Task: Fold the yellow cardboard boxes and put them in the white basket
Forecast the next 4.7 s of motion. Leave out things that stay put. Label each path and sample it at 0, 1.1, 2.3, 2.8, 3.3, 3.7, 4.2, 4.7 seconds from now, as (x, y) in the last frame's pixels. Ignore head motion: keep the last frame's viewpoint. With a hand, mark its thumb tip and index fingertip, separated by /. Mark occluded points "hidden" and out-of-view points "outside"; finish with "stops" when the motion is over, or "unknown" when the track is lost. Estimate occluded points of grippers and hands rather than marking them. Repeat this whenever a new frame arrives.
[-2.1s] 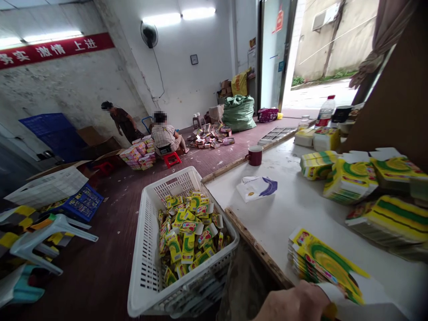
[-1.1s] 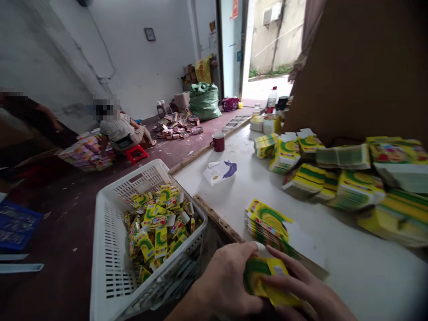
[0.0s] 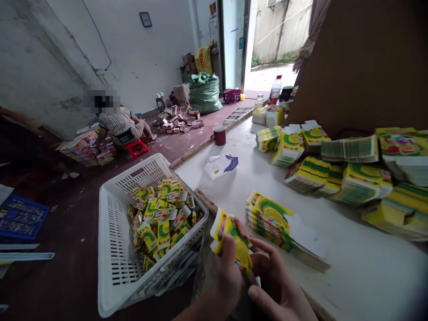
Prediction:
yellow cardboard box: (232, 243) (298, 284) (171, 201) (168, 212) stops
yellow cardboard box: (276, 215) (276, 215) (276, 215) (262, 218) (249, 237) (267, 260) (293, 270) (271, 258)
right hand: (249, 276)/(249, 239) (284, 267)/(272, 240) (293, 239)/(297, 221) (279, 241)/(287, 226) (263, 258)/(255, 244) (289, 271)/(278, 260) (292, 262)/(270, 238) (282, 265)/(266, 245)

